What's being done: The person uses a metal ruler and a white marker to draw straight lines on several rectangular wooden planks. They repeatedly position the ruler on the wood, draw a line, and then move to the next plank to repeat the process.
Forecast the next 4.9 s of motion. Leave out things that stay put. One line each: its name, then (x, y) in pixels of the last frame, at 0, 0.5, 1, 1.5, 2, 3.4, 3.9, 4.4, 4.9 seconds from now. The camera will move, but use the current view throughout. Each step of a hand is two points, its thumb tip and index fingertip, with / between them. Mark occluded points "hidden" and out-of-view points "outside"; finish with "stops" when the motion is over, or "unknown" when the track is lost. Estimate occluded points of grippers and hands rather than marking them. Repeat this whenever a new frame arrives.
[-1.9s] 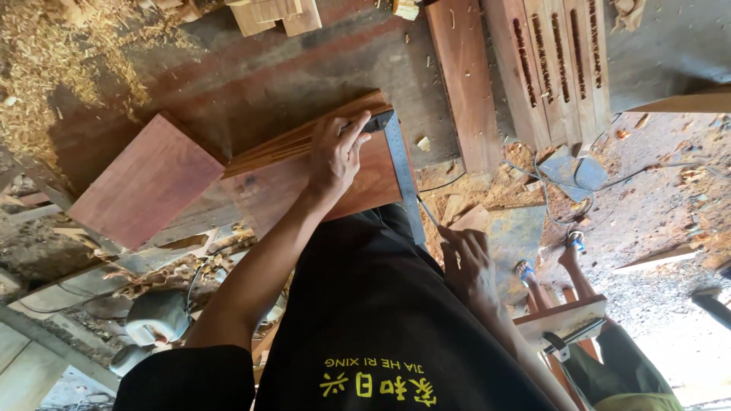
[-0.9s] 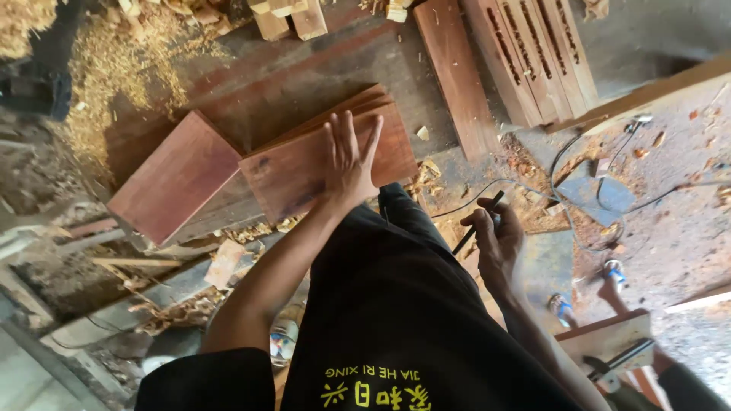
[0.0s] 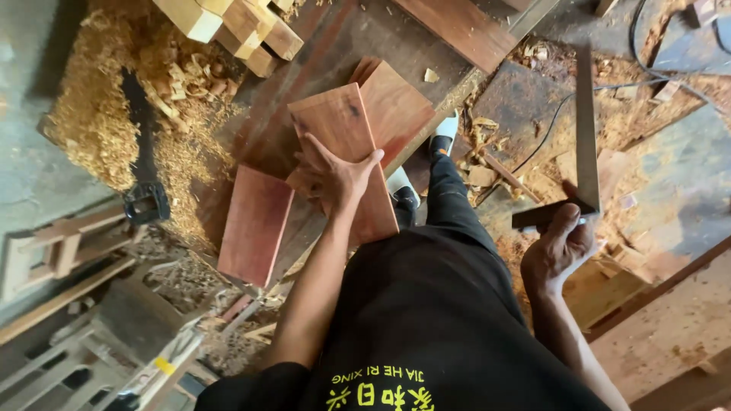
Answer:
metal try square with dark handle: (586, 154) (428, 109) (382, 98) (382, 98) (383, 97) (385, 101) (379, 100) (365, 93) (368, 98)
white marker pen: (488, 159) (473, 160) (435, 146) (435, 146) (439, 143) (436, 145) (454, 134) (389, 75) (418, 112)
reddish wooden plank with dark knot: (344, 163) (361, 153) (361, 149) (365, 151) (366, 150) (368, 151) (367, 152) (348, 149) (353, 152)
left hand: (380, 159)/(308, 138) (385, 181)/(364, 111) (410, 171)/(410, 126) (406, 169)/(412, 126) (408, 169)/(412, 126) (407, 170)/(414, 127) (412, 164)/(412, 126) (406, 167)/(407, 126) (407, 168)/(407, 128)
right hand: (572, 202)/(559, 191) (459, 150)/(457, 149) (418, 137)/(418, 140) (419, 135)/(419, 143) (424, 131)/(422, 140) (422, 135)/(420, 143) (445, 136)/(439, 136) (394, 85)/(388, 71) (420, 125)/(413, 110)

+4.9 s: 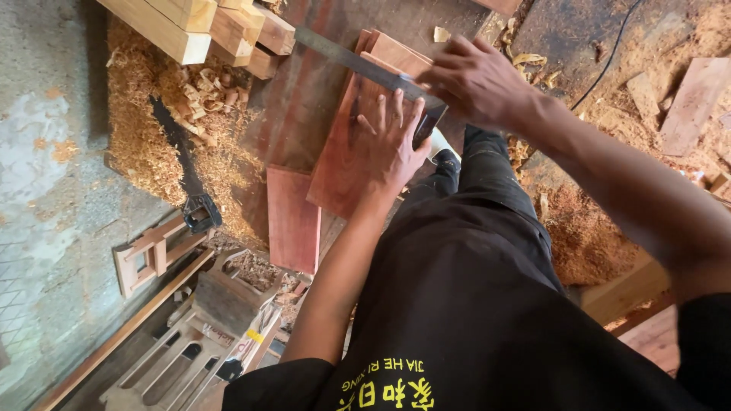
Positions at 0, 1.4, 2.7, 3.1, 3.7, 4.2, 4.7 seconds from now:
metal try square with dark handle: (375, 73) (467, 60) (498, 90) (507, 90) (534, 86) (561, 69) (525, 75)
white marker pen: (425, 85) (510, 94) (514, 162) (512, 156) (530, 164) (546, 163) (529, 168)
reddish wooden plank with dark knot: (365, 139) (375, 124) (264, 206) (281, 217) stops
reddish wooden plank: (400, 55) (400, 55) (400, 55) (400, 55) (365, 113) (364, 127) (334, 147)
left hand: (430, 141)/(421, 98) (406, 162)/(353, 99) (297, 216)/(242, 177) (322, 208)/(268, 184) (391, 124)/(345, 88) (345, 153)/(349, 146) (332, 175)/(329, 176)
right hand: (428, 99)/(419, 83) (492, 82)/(492, 90) (522, 127)/(515, 134) (511, 124)/(512, 124) (532, 131)/(529, 138) (550, 126)/(548, 128) (529, 132)/(525, 132)

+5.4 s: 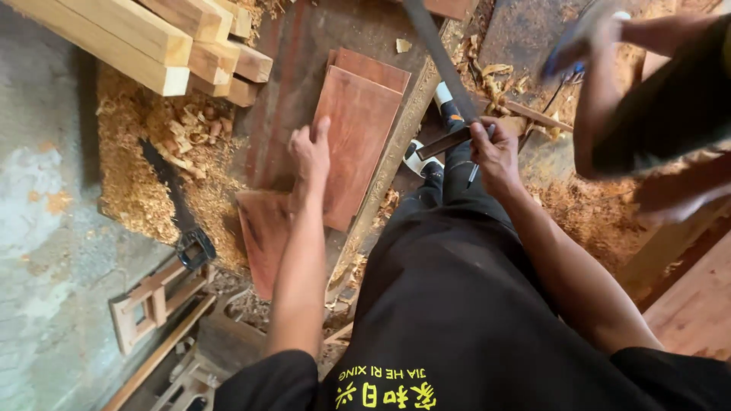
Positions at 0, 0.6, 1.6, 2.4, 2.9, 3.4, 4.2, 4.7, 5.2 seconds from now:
metal try square with dark handle: (448, 71) (377, 81) (361, 81) (358, 82) (350, 79) (346, 88) (351, 85) (338, 121) (328, 172)
white marker pen: (481, 154) (433, 112) (423, 120) (421, 111) (433, 94) (340, 71) (390, 102) hidden hidden
reddish wooden plank: (352, 146) (343, 141) (345, 141) (344, 140) (341, 145) (341, 154) (341, 146) (335, 147) (335, 147)
left hand: (325, 118)/(316, 130) (380, 168)/(331, 114) (397, 144)/(393, 97) (398, 143)/(392, 96) (397, 142)/(389, 95) (381, 143)/(383, 98) (372, 139)/(385, 99) (389, 160)/(372, 149) (373, 194)/(377, 193)
right hand: (476, 119)/(472, 119) (416, 109)/(415, 113) (400, 102)/(402, 110) (401, 101)/(402, 109) (425, 78)/(426, 89) (353, 75)/(342, 68) (398, 107)/(395, 105) (411, 87)/(417, 95) (344, 177)/(348, 174)

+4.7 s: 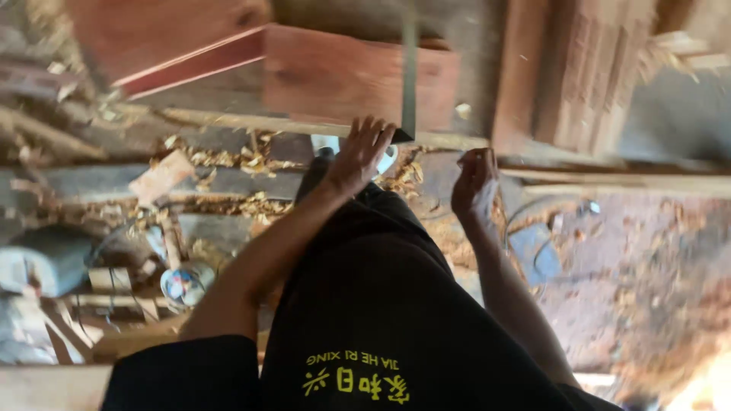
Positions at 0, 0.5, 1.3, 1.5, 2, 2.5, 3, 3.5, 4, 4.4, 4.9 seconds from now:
metal try square with dark handle: (409, 82) (332, 75) (411, 71) (385, 56) (290, 79) (267, 59) (267, 66) stops
white marker pen: hidden hidden (428, 138) (404, 134) (305, 135) (290, 55) (245, 57) (254, 54) (254, 52) (258, 50) (247, 69)
left hand: (383, 148)/(391, 128) (327, 135)/(326, 138) (396, 229)/(400, 179) (366, 187)/(363, 160) (313, 124)/(315, 127) (290, 116)/(294, 117) stops
right hand: (470, 155)/(462, 160) (361, 112)/(365, 115) (412, 146)/(416, 127) (383, 137)/(384, 118) (297, 146)/(307, 139) (289, 69)/(299, 81) (239, 78)/(244, 74) (246, 75)/(248, 72) (247, 70)/(248, 68) (251, 67)/(252, 65) (244, 86)/(246, 84)

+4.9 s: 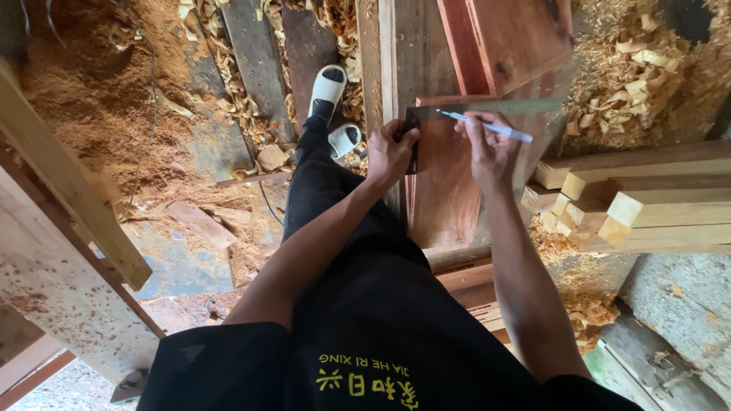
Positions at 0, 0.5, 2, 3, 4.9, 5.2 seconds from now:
metal try square with dark handle: (468, 110) (466, 108) (469, 110) (469, 109) (394, 315) (354, 336)
white marker pen: (487, 124) (475, 113) (525, 111) (495, 110) (353, 261) (345, 298)
reddish wooden plank: (448, 172) (448, 172) (448, 172) (448, 172) outside outside
left hand: (418, 132)/(415, 133) (415, 131)/(412, 135) (417, 131)/(411, 132) (417, 131)/(412, 135) outside (501, 91)/(547, 28)
right hand: (468, 119)/(466, 115) (456, 104)/(451, 104) (500, 108)/(501, 108) (470, 108)/(471, 107) (355, 263)/(361, 274) (351, 292)/(346, 298)

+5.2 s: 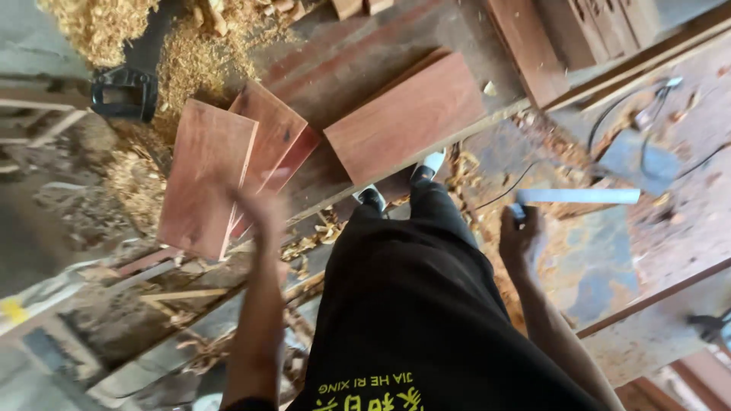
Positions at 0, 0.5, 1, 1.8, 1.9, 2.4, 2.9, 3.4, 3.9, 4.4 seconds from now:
metal try square with dark handle: (565, 196) (654, 162) (603, 165) (548, 151) (532, 138) (464, 93) (465, 84) stops
white marker pen: (517, 213) (646, 234) (587, 239) (545, 222) (532, 202) (477, 145) (491, 135) (489, 136) (497, 136) (489, 137)
left hand: (293, 175)/(247, 165) (443, 160)/(432, 82) (445, 125)/(393, 94) (433, 160)/(438, 85) (429, 156)/(426, 86) (444, 163)/(471, 114) (445, 155)/(471, 114) stops
right hand: (510, 208)/(519, 211) (643, 203)/(625, 197) (595, 214)/(587, 209) (534, 201)/(530, 207) (521, 185)/(520, 186) (467, 132)/(466, 140) (478, 125)/(475, 131) (475, 126)/(472, 133) (484, 127)/(481, 134) (476, 128)/(473, 134)

